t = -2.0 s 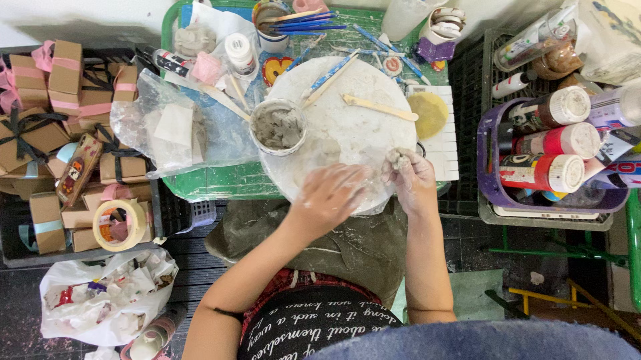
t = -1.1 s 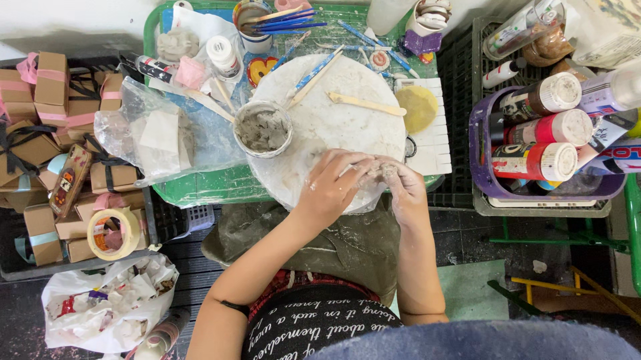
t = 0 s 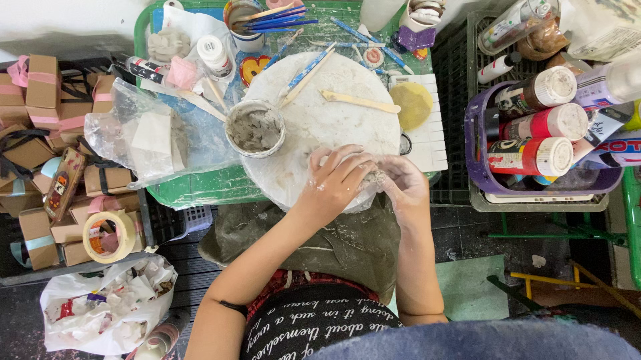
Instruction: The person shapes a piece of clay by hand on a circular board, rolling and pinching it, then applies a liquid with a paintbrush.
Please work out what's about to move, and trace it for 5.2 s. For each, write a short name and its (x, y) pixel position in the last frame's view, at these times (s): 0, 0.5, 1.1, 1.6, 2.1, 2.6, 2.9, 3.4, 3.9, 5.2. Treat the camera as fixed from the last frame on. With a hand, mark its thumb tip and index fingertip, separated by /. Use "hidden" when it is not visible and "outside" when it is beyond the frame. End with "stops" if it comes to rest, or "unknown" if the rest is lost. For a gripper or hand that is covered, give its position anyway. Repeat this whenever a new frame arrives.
left hand: (365, 181)/(369, 164) (363, 184)/(368, 169) (375, 188)/(381, 164) (373, 188)/(378, 178) (374, 189)/(378, 168) (369, 187)/(379, 172) (370, 186)/(372, 167) (369, 185)/(368, 168) (372, 183)/(378, 170) (371, 185)/(383, 168)
right hand: (378, 177)/(381, 161) (380, 185)/(383, 173) (396, 167)/(394, 156) (378, 187)/(381, 167) (388, 175)/(382, 166) (396, 176)/(381, 167) (387, 174)/(377, 168) (413, 175)/(385, 157) (387, 173)/(379, 157) (385, 172)/(375, 162)

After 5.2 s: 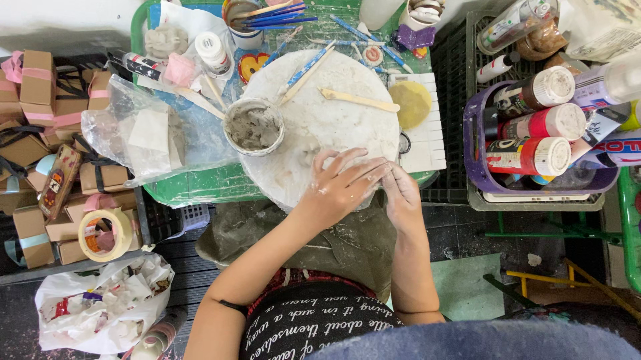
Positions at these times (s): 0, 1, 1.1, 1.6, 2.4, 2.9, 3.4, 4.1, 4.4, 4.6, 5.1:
piece of grey clay: (382, 177) (375, 180) (378, 180) (378, 179) (376, 179) (367, 177) (374, 182) (377, 181) (375, 184) stops
left hand: (371, 185)/(382, 167) (369, 190)/(372, 177) (368, 188)/(372, 181) (369, 189)/(366, 173) (369, 185)/(376, 164) (365, 190)/(366, 164) (368, 196)/(371, 173) (372, 193)/(372, 165) (364, 194)/(368, 181) (359, 192)/(359, 183) (363, 192)/(365, 169)
right hand: (384, 172)/(374, 162) (381, 185)/(373, 170) (380, 186)/(373, 173) (388, 173)/(374, 173) (441, 170)/(374, 140) (398, 182)/(375, 160) (378, 180)/(381, 168) (391, 177)/(383, 167) (382, 180)/(385, 179) (375, 183)/(380, 182) (392, 180)/(379, 169)

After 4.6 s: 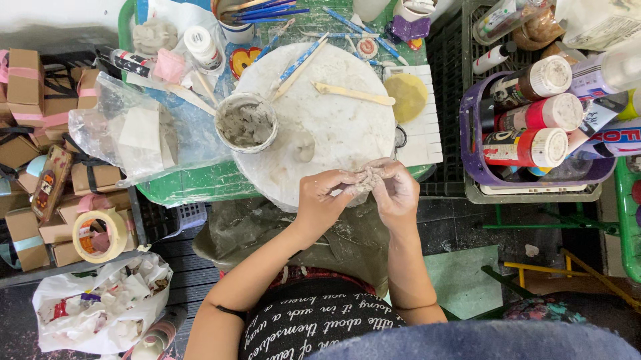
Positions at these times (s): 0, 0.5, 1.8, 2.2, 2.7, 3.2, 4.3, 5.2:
piece of grey clay: (368, 179) (368, 177) (382, 166) (379, 157) (386, 161) (379, 166) (344, 183) (347, 186)
left hand: (356, 188)/(356, 179) (360, 188)/(362, 164) (291, 194)/(285, 175) (312, 193)/(293, 164) (327, 168)/(317, 124) (323, 165)/(308, 118) (337, 203)/(341, 179) (337, 199)/(343, 184)
right hand: (372, 178)/(377, 177) (389, 175)/(376, 164) (382, 156)/(375, 148) (372, 165)/(378, 141) (387, 162)/(385, 149) (378, 163)/(374, 152) (347, 181)/(349, 156) (353, 184)/(350, 178)

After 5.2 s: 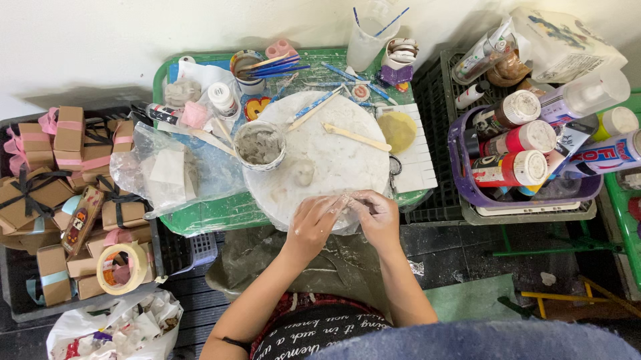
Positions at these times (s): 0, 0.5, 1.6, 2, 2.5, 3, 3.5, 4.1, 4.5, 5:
piece of grey clay: (347, 203) (347, 205) (349, 205) (350, 208) (348, 207) (347, 212) (342, 213) (343, 215) (338, 207) (362, 185)
left hand: (337, 214)/(342, 199) (337, 206)/(340, 196) (347, 214)/(342, 196) (346, 219)/(344, 200) (345, 213)/(340, 198) (345, 218)/(341, 203) (342, 223)/(335, 206) (340, 223)/(336, 228) (337, 219)/(330, 207) (341, 203)/(343, 177)
right hand: (352, 202)/(350, 197) (356, 201)/(349, 194) (357, 201)/(353, 196) (358, 212)/(355, 201) (356, 211)/(354, 198) (351, 214)/(358, 205) (354, 218)/(346, 205) (349, 220)/(352, 203) (351, 209)/(354, 203) (379, 187)/(383, 181)

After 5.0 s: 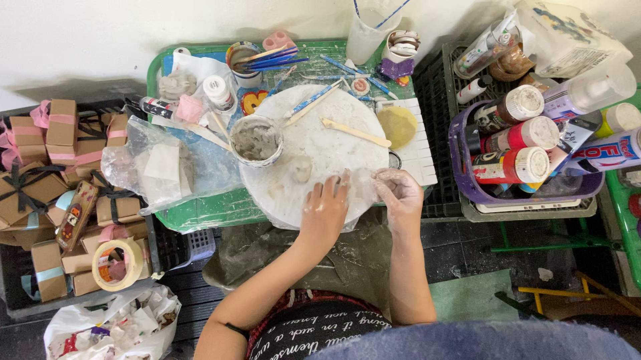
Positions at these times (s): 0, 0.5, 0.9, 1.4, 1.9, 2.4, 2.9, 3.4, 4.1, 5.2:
piece of grey clay: (361, 182) (362, 189) (349, 191) (335, 180) stops
tiny clay ball: hidden hidden hidden (350, 199) (343, 203) (334, 207) (334, 205) (338, 211) (344, 219) hidden
left hand: (339, 200)/(341, 174) (346, 203)/(350, 179) (346, 202)/(346, 187) (340, 205)/(353, 201) (289, 163)/(341, 147) (294, 162)/(348, 149) (311, 166)/(359, 155) (331, 191)/(359, 165) (311, 165)/(370, 155) (241, 214)/(238, 192)
right hand: (378, 184)/(382, 177) (367, 191)/(375, 181) (352, 201)/(356, 188) (354, 198)/(363, 193) (325, 243)/(326, 210) (334, 232)/(338, 198) (334, 234)/(348, 183) (350, 266)/(368, 165) (386, 185)/(383, 156) (315, 206)/(314, 192)

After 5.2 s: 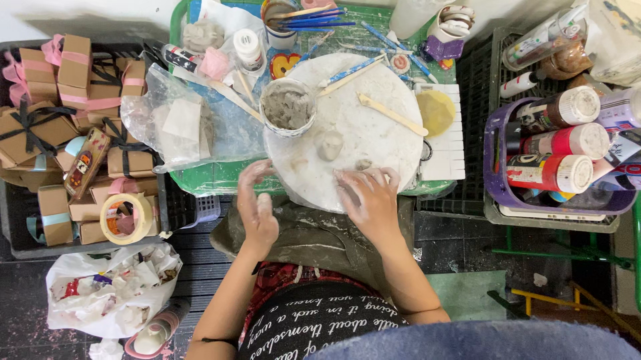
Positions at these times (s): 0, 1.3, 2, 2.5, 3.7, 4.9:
piece of grey clay: (363, 164) (364, 189) (361, 196) (366, 191) (370, 191) (373, 159)
left hand: (264, 190)/(264, 167) (343, 200)/(343, 185) (346, 207)/(352, 191) (353, 211)/(351, 189) (371, 202)/(366, 181) (335, 167)/(355, 136)
right hand: (340, 191)/(342, 176) (371, 189)/(384, 175) (368, 201)/(370, 190) (371, 196)/(373, 189) (379, 194)/(381, 186) (358, 199)/(361, 193)

